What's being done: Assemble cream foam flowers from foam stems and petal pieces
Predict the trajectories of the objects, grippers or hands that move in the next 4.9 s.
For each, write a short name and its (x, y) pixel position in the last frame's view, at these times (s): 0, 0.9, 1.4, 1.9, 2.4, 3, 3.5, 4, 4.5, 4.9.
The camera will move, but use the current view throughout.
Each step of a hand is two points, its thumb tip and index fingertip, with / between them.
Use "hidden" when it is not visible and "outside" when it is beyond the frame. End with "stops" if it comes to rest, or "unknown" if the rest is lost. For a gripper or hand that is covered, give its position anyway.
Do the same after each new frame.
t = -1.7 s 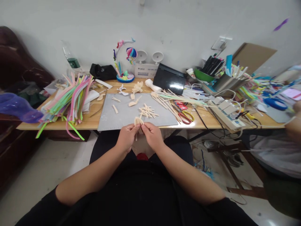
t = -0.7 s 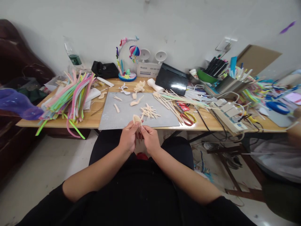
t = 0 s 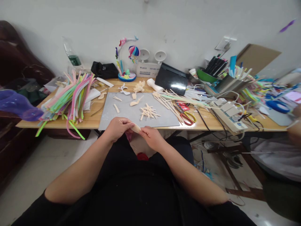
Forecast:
cream pipe-cleaner petal: (136, 129) hidden hidden hidden hidden (145, 130) (147, 130) (144, 129) stops
left hand: (135, 124)/(134, 128) (148, 132)/(146, 140) (150, 135)/(148, 141) (151, 136)/(149, 142) (150, 134)/(147, 141) (146, 131)/(144, 139) (147, 133)/(148, 139) (144, 129)/(142, 137) (145, 135)/(145, 142) (144, 132)/(142, 139)
right hand: (140, 132)/(141, 138) (146, 134)/(145, 135) (148, 132)/(149, 134) (149, 138)/(148, 138) (151, 134)/(148, 132) (155, 132)/(154, 132) (149, 126)/(150, 128) (147, 130)/(146, 132) (145, 133)/(147, 134) (147, 132)/(146, 135)

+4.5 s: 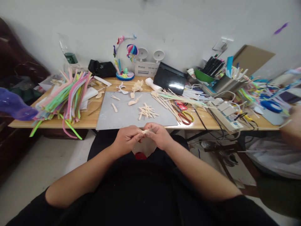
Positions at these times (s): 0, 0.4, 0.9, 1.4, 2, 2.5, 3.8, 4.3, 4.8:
cream pipe-cleaner petal: (143, 132) (143, 130) (145, 133) (143, 128) (146, 149) (144, 132) (135, 121) (146, 128) (144, 128)
left hand: (143, 134)/(143, 142) (143, 131)/(140, 138) (144, 136)/(145, 143) (143, 130)/(142, 139) (146, 150)/(145, 157) (145, 134)/(146, 141) (142, 126)/(144, 127) (147, 135)/(145, 141) (140, 132)/(143, 137)
right hand: (144, 132)/(145, 133) (146, 132)/(145, 134) (146, 134)/(147, 135) (148, 132)/(145, 133) (148, 147)/(148, 147) (161, 130)/(156, 124) (146, 132)/(145, 130) (144, 124)/(145, 128) (147, 120)/(143, 125)

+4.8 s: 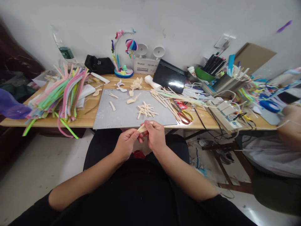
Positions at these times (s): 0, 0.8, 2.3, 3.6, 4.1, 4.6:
cream pipe-cleaner petal: (142, 128) (149, 129) (141, 129) (144, 127) (146, 127) (144, 124)
left hand: (139, 132)/(142, 138) (139, 135)/(139, 144) (136, 132)/(136, 140) (141, 132)/(139, 140) (141, 130)/(143, 136) (141, 128)/(142, 135)
right hand: (145, 121)/(142, 126) (139, 128)/(140, 138) (148, 121)/(149, 131) (143, 120)/(140, 130) (149, 116)/(146, 129) (145, 117)/(145, 126)

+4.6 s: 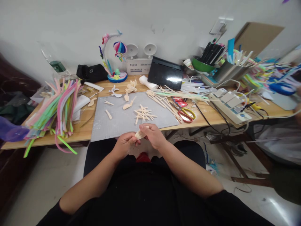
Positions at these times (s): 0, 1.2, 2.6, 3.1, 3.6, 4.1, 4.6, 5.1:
cream pipe-cleaner petal: (140, 134) (140, 131) (138, 138) (136, 129) (130, 121) (120, 105) (122, 102) (122, 101)
left hand: (137, 139)/(139, 144) (140, 138)/(141, 143) (134, 142)/(139, 150) (137, 137)/(141, 138) (129, 127)/(131, 127) (117, 110)/(119, 110) (120, 105)/(121, 106) (121, 108)/(121, 108)
right hand: (139, 126)/(141, 135) (140, 122)/(138, 130) (143, 132)/(142, 131) (144, 123)/(140, 123) (135, 119)/(133, 121) (151, 114)/(149, 114) (151, 114)/(149, 115) (147, 117)/(147, 115)

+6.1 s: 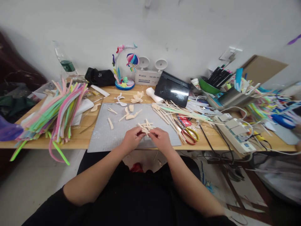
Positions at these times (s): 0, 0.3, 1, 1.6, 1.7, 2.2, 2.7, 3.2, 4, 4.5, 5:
short cream pipe-cleaner piece: (145, 131) (144, 129) (142, 112) (141, 108) (141, 107) (127, 97) (131, 99) (131, 99) (130, 101) (124, 99) (123, 98)
long cream pipe cleaner: hidden hidden (174, 106) (203, 62) (196, 61) (148, 108) (135, 105) (135, 106) (139, 112) (136, 107) (133, 106)
left hand: (144, 135)/(145, 133) (145, 132)/(145, 133) (144, 113)/(142, 112) (141, 109)/(139, 111) (141, 108)/(139, 110) (129, 99)/(129, 101) (133, 101)/(133, 103) (133, 100)/(131, 100) (136, 103)/(133, 106) (131, 99)/(126, 103) (129, 98)/(125, 104)
right hand: (149, 133)/(148, 133) (145, 134)/(143, 136) (172, 112)/(168, 113) (212, 52)/(210, 54) (205, 52)/(203, 54) (155, 94)/(153, 96) (137, 107)/(136, 106) (136, 108)/(136, 110) (136, 108)/(135, 110) (157, 85)/(154, 83) (162, 84)/(158, 80)

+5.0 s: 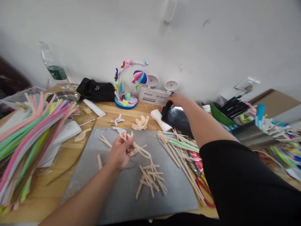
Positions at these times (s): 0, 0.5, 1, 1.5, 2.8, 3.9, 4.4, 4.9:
long cream pipe cleaner: (140, 149) (139, 150) (146, 144) (150, 139) (151, 140) (140, 143) (143, 137) (149, 138)
left hand: (135, 138)/(127, 143) (134, 138)/(127, 142) (136, 138)/(131, 139) (138, 139)/(132, 140) (140, 140)/(135, 141) (139, 140)/(134, 145) (132, 136)/(128, 139) (137, 139)/(131, 143)
right hand: (173, 108)/(168, 102) (172, 106)/(168, 102) (190, 123)/(187, 121) (195, 118)/(196, 114) (181, 128)/(179, 122) (144, 147)/(143, 146) (154, 140)/(155, 148) (166, 140)/(161, 134)

